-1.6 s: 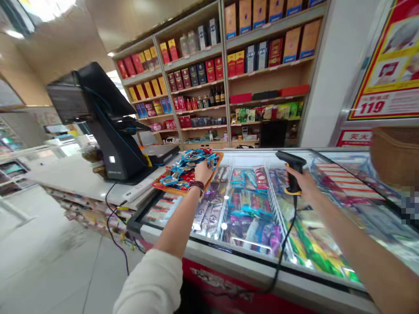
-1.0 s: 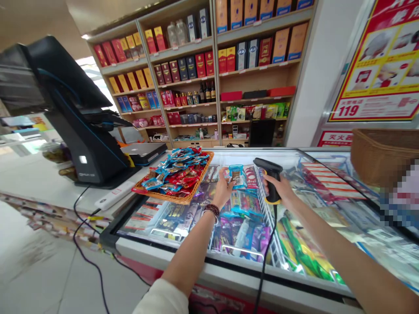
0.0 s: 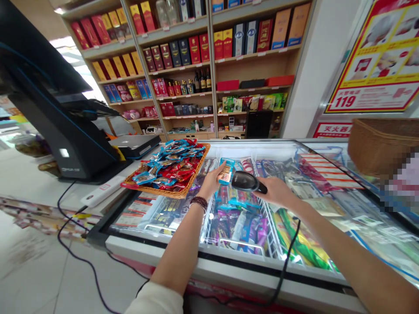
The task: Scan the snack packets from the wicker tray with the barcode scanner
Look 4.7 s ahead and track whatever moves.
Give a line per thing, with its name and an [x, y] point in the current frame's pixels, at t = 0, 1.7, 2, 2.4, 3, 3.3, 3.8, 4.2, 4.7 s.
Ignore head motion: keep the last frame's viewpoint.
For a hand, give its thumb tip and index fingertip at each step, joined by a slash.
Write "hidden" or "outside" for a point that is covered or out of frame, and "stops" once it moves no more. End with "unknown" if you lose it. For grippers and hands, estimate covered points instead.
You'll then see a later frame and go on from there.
black barcode scanner: [247, 181] hidden [365, 167] [358, 162] [266, 152] [240, 162] [244, 165] [254, 162] [241, 171]
blue snack packet: [227, 173] [273, 173] [311, 175] [311, 180] stops
red snack packet: hidden hidden hidden hidden hidden [177, 166] [216, 161] [221, 169] [219, 176]
left hand: [221, 176]/[225, 162] [273, 182]/[272, 165] [312, 184]/[297, 166] [295, 188]/[291, 170] [189, 162]/[186, 153] [183, 164]/[183, 168] [206, 162]/[208, 163] [219, 174]/[218, 171] [218, 174]/[213, 164]

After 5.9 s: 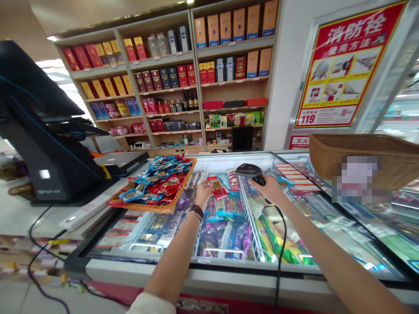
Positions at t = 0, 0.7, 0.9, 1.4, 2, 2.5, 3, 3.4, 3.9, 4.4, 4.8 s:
black barcode scanner: [251, 173] [316, 183] [290, 178] [230, 173] [222, 178] [223, 178] [232, 174] [230, 176] [223, 184] [220, 192] [221, 189]
red snack packet: [217, 188] [289, 181] [275, 183] stops
red snack packet: hidden hidden hidden hidden [171, 188] [189, 176] [215, 185] [211, 188] [210, 191] [204, 187] [204, 185]
left hand: [215, 183]/[212, 181] [288, 185]/[287, 185] [258, 189]/[259, 189] [176, 179]/[175, 172] [174, 192]/[175, 189] [183, 171]/[186, 171] [212, 186]/[213, 189] [210, 193]/[207, 184] [208, 187]/[206, 183] [200, 181]/[201, 179] [200, 181]/[200, 180]
right hand: [249, 180]/[255, 185] [312, 189]/[320, 199] [286, 184]/[292, 193] [228, 179]/[233, 184] [220, 185]/[225, 186] [221, 185]/[226, 187] [230, 181]/[233, 185] [228, 183]/[232, 186] [223, 192]/[226, 191] [224, 200]/[225, 196] [225, 197]/[227, 194]

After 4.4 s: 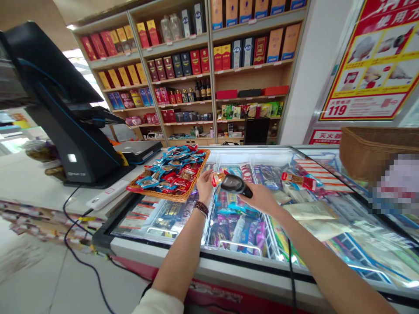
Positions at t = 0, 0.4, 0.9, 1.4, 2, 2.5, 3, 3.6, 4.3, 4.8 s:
black barcode scanner: [235, 185] [236, 183] [317, 172] [347, 182] [252, 164] [232, 173] [242, 172] [238, 176] [290, 166] [354, 181]
red snack packet: [219, 179] [219, 177] [261, 175] [315, 184] [307, 184] [307, 184] [307, 184] [307, 184] hidden hidden
red snack packet: hidden hidden hidden hidden [200, 159] [189, 172] [219, 166] [219, 171] [248, 168] hidden
left hand: [214, 173]/[214, 171] [214, 173]/[214, 171] [260, 178]/[258, 171] [311, 177]/[310, 173] [200, 166]/[202, 159] [192, 177]/[187, 169] [223, 171]/[220, 167] [224, 176]/[221, 172] [250, 170]/[247, 172] unknown
right hand: [239, 194]/[240, 190] [241, 191]/[242, 188] [313, 179]/[320, 187] [339, 188]/[347, 199] [248, 171]/[253, 178] [230, 180]/[235, 184] [239, 180]/[242, 184] [236, 183]/[240, 189] [284, 172]/[290, 181] [344, 187]/[353, 200]

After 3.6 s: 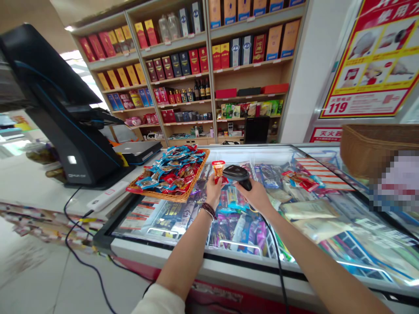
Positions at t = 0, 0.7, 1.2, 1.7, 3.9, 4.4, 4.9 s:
black barcode scanner: [237, 175] [289, 164] [354, 179] [273, 165] [234, 169] [230, 171] [241, 170]
red snack packet: [218, 171] [247, 167] hidden hidden hidden hidden hidden
left hand: [223, 176]/[221, 172] [250, 169]/[247, 172] unknown
right hand: [235, 183]/[240, 189] [284, 171]/[290, 180] [344, 186]/[353, 198] [268, 170]/[273, 178] [231, 177]/[235, 180] [229, 179]/[233, 181] [238, 177]/[242, 182]

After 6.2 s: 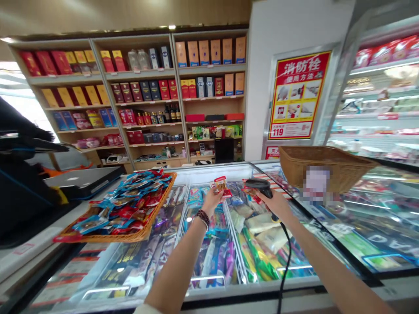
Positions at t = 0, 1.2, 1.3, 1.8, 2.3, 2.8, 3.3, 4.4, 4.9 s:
black barcode scanner: [259, 186] [197, 189] [195, 193] [196, 194] [207, 192] [202, 195] [194, 207] [287, 193] [245, 192]
red snack packet: hidden hidden [128, 210] [150, 193] [179, 201] [180, 198] [174, 197] hidden hidden
left hand: [226, 191]/[223, 189] [137, 207]/[128, 198] [138, 212]/[124, 207] [153, 196]/[153, 193] [177, 189]/[181, 197] [179, 194]/[183, 193] [174, 195]/[176, 190] unknown
right hand: [256, 192]/[263, 200] [194, 197]/[199, 201] [191, 201]/[197, 204] [194, 203]/[199, 206] [202, 200]/[207, 204] [200, 204]/[205, 207] [196, 216]/[200, 216] [284, 201]/[294, 212] [244, 199]/[250, 205]

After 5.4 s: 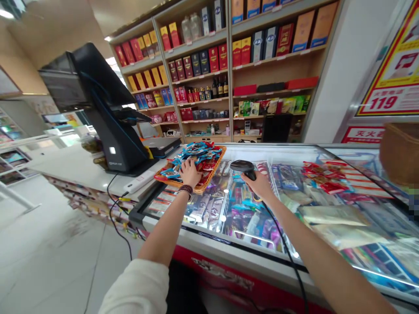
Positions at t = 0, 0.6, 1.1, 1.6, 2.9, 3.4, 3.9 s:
black barcode scanner: [244, 168] [242, 171] [242, 170] [253, 168] [251, 179] [251, 178] [337, 181]
red snack packet: hidden [208, 166] [209, 160] [227, 165] [228, 167] [226, 167] [273, 170]
left hand: [201, 171]/[197, 160] [212, 162]/[211, 166] [209, 157]/[208, 153] [230, 159]/[231, 159] [228, 165]/[228, 164] [225, 166]/[227, 165] [278, 169]/[275, 169]
right hand: [242, 175]/[245, 179] [240, 178]/[243, 182] [241, 178]/[245, 181] [251, 176]/[254, 180] [251, 187]/[255, 187] [252, 187]/[255, 187] [331, 189]/[342, 201]

